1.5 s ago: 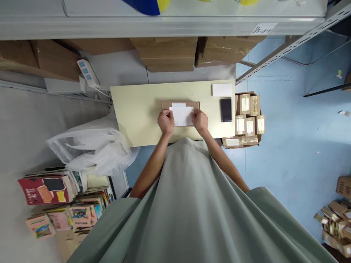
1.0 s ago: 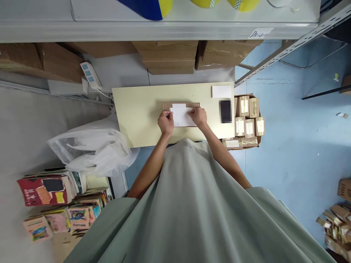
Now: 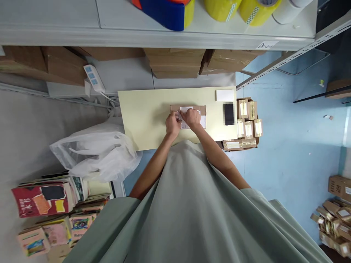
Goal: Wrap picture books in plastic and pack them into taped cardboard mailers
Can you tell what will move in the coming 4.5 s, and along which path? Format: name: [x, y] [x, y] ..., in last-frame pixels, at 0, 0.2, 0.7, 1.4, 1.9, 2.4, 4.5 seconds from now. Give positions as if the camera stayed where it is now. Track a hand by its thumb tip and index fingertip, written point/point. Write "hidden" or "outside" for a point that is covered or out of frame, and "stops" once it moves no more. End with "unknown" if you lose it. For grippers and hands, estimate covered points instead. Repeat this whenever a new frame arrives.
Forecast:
small cardboard mailer box with white patches: [188, 117] [188, 117] [188, 117] [188, 117] [200, 122] [207, 120] [270, 120]
white shipping label: [188, 120] [188, 120] [189, 120] [184, 120] [194, 125] [200, 118] hidden
left hand: [179, 121]/[180, 115] [180, 122]/[178, 116] [179, 125]/[178, 114] [177, 124]/[172, 117] [193, 129]/[186, 122] unknown
right hand: [180, 111]/[187, 115] [180, 114]/[186, 118] [179, 113]/[186, 117] [213, 119]/[213, 124] [232, 112]/[227, 107] [226, 130]/[221, 124] [298, 128]/[289, 124]

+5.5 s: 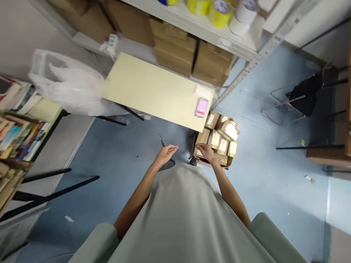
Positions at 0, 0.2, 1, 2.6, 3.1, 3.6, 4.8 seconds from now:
small pink picture book: hidden outside outside outside outside outside [122, 58]
left hand: [179, 148]/[178, 149] [144, 141]/[146, 143] outside/[11, 116] outside outside outside [109, 53]/[115, 62]
right hand: [197, 146]/[195, 146] [166, 137]/[167, 137] [24, 87]/[43, 96] outside outside outside [131, 54]/[135, 60]

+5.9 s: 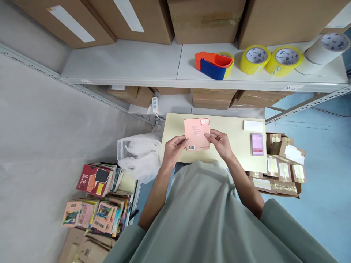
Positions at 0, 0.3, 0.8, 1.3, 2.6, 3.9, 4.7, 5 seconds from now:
small pink picture book: [197, 134] [195, 139] [194, 135] [192, 134] [187, 136] [186, 135] [173, 127] [173, 127]
left hand: [190, 140]/[189, 138] [194, 139]/[193, 136] [189, 138]/[182, 130] [182, 139]/[180, 136] [175, 137]/[174, 145] [175, 143]/[174, 133] [149, 165]/[149, 160] [135, 158]/[140, 158]
right hand: [206, 134]/[201, 132] [197, 136]/[197, 134] [202, 133]/[196, 134] [197, 135]/[200, 131] [194, 135]/[197, 140] [187, 137]/[189, 130] [163, 152]/[167, 149] [148, 156]/[152, 151]

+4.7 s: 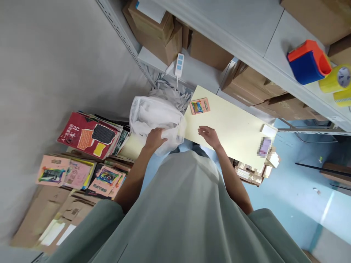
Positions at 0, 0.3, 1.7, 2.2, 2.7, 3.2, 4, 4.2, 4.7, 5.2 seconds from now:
translucent white wrapping sheet: hidden [157, 132] [227, 137] [232, 136] [228, 129] stops
left hand: [167, 138]/[166, 131] [160, 126]/[163, 127] [205, 113]/[195, 118] [217, 113]/[211, 117] [213, 116]/[211, 122] [210, 121]/[206, 121] [220, 130]/[216, 121] [218, 130]/[214, 119] [224, 130]/[221, 120] [211, 118]/[206, 109]
right hand: [197, 130]/[198, 128] [182, 130]/[183, 125] [262, 133]/[256, 141] [252, 138]/[249, 143] [246, 136]/[243, 140] [244, 136]/[243, 139] [231, 135]/[236, 129] [234, 136]/[240, 130] [230, 134]/[234, 127] [235, 136]/[241, 130]

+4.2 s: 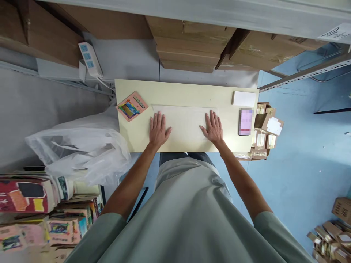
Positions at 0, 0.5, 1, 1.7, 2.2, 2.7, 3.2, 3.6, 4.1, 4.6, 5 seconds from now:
small pink picture book: [132, 106] [132, 106] [130, 107] [135, 110] [198, 124] [196, 124] [195, 125] [196, 124] [194, 124] [195, 123] [196, 121]
left hand: [172, 127]/[165, 114] [181, 125]/[174, 111] [153, 118]/[145, 106] [132, 111]/[126, 111] [195, 121]/[189, 124] [191, 125]/[188, 126] [190, 124]/[188, 125] [191, 124]/[188, 125] [189, 123]/[187, 123] [193, 129]/[192, 125] [204, 129]/[195, 124]
right hand: [200, 126]/[206, 113] [192, 125]/[197, 114] [199, 127]/[207, 114] [174, 132]/[182, 119] [204, 129]/[203, 131] [203, 130]/[203, 131] [215, 132]/[217, 133] [212, 133]/[212, 137] [192, 134]/[190, 134] [201, 122]/[197, 121] [202, 120]/[197, 117]

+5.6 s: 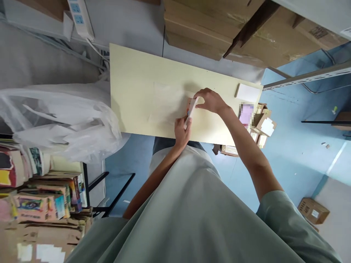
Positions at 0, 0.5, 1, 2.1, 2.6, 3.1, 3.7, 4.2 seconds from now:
small pink picture book: [190, 111] [178, 111] [179, 108] [187, 108] [185, 112] [175, 108] [122, 76] [116, 77]
translucent white wrapping sheet: [177, 108] [172, 108] [173, 107] [187, 107] [185, 111] [175, 107] [122, 75] [116, 77]
left hand: [191, 119]/[189, 117] [177, 121]/[179, 129] [168, 113]/[171, 109] [178, 121]/[182, 112] [176, 123]/[177, 114] [167, 119]/[173, 109] [120, 88]/[125, 81] [98, 143]/[107, 138]
right hand: [193, 108]/[193, 100] [183, 96]/[183, 98] [188, 102]/[192, 96] [183, 118]/[182, 117] [190, 117]/[189, 113] [187, 116]/[185, 109] [142, 90]/[142, 82] [148, 125]/[149, 120]

